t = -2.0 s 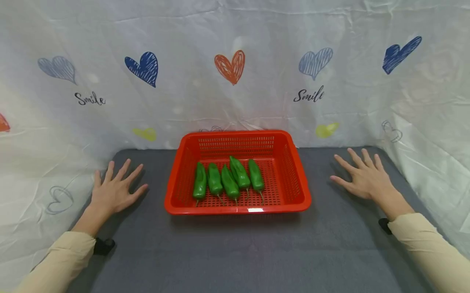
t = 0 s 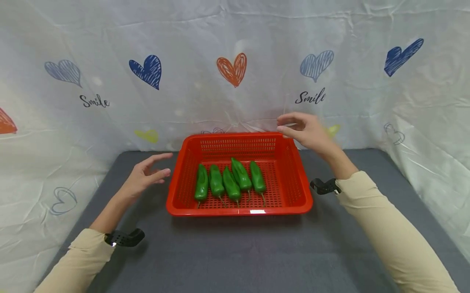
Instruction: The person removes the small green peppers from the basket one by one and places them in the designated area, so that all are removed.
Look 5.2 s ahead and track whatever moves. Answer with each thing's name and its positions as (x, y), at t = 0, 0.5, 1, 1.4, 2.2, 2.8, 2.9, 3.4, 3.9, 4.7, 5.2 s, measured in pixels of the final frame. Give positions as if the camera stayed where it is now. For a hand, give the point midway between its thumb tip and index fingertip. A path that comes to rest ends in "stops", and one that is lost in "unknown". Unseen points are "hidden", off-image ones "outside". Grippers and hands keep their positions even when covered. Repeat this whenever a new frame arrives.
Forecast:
left hand: (168, 164) (176, 170) (182, 173) stops
right hand: (277, 126) (251, 130) (241, 136) (240, 145) (245, 151) (247, 160) (247, 162) (247, 163) (247, 164) (247, 164) (248, 169)

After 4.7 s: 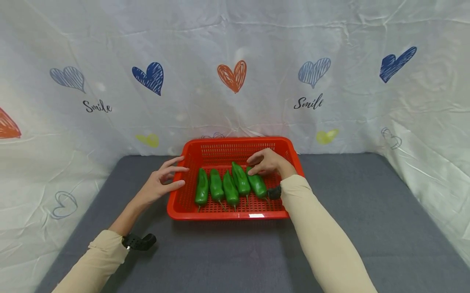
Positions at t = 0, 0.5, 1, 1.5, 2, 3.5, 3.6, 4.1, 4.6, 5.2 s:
small green pepper: (257, 183) (260, 183) (258, 181) (257, 176) (252, 163) (285, 159) (289, 159) (303, 158) (311, 155) (314, 160)
right hand: (247, 168) (248, 173) (245, 170) (244, 163) (243, 148) (278, 141) (281, 141) (297, 140) (303, 137) (307, 144)

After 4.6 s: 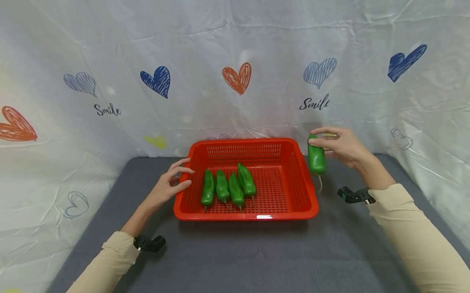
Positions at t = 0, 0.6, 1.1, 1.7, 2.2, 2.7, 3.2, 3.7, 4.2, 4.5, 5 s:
small green pepper: (316, 155) (319, 161) (320, 169) (321, 174) stops
right hand: (309, 138) (313, 145) (312, 154) (314, 160) (318, 159) (324, 148) (312, 140) (293, 133) (275, 128) (265, 128) (249, 132)

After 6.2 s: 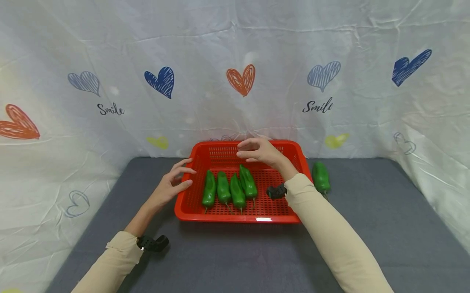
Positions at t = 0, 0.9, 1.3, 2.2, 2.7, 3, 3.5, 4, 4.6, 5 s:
small green pepper: (248, 182) (248, 182) (248, 182) (249, 182) (248, 183) (248, 183) (249, 183) (246, 176) (243, 169) (242, 165)
right hand: (237, 152) (241, 163) (241, 167) (241, 170) (241, 170) (241, 171) (241, 169) (240, 163) (238, 155) (237, 150)

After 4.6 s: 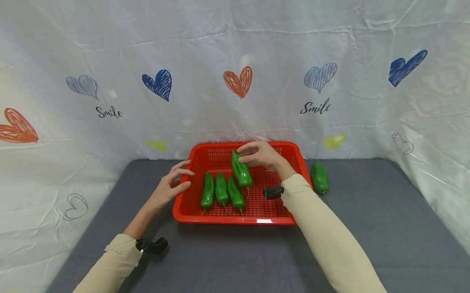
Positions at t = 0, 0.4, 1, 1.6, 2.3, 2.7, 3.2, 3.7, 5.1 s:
small green pepper: (241, 170) (240, 166) (236, 159) (245, 150) (253, 154) (255, 157) (262, 158) (278, 157) (326, 163)
right hand: (236, 156) (235, 151) (233, 143) (243, 133) (251, 138) (252, 142) (259, 142) (276, 141) (324, 148)

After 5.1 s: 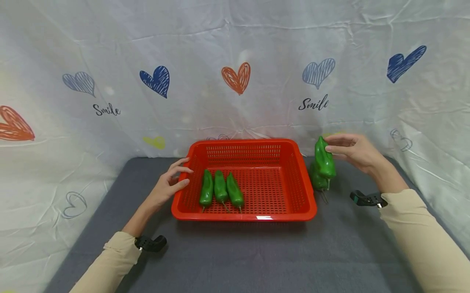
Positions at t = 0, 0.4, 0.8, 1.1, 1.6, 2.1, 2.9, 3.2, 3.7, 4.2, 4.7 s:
small green pepper: (325, 160) (332, 167) (336, 171) (336, 173) (334, 176) (333, 175) (333, 175) (333, 175) (333, 175) (333, 175) hidden
right hand: (323, 145) (330, 153) (335, 158) (335, 160) (332, 164) (336, 163) (330, 153) (320, 150) (303, 141) (288, 135) (263, 133)

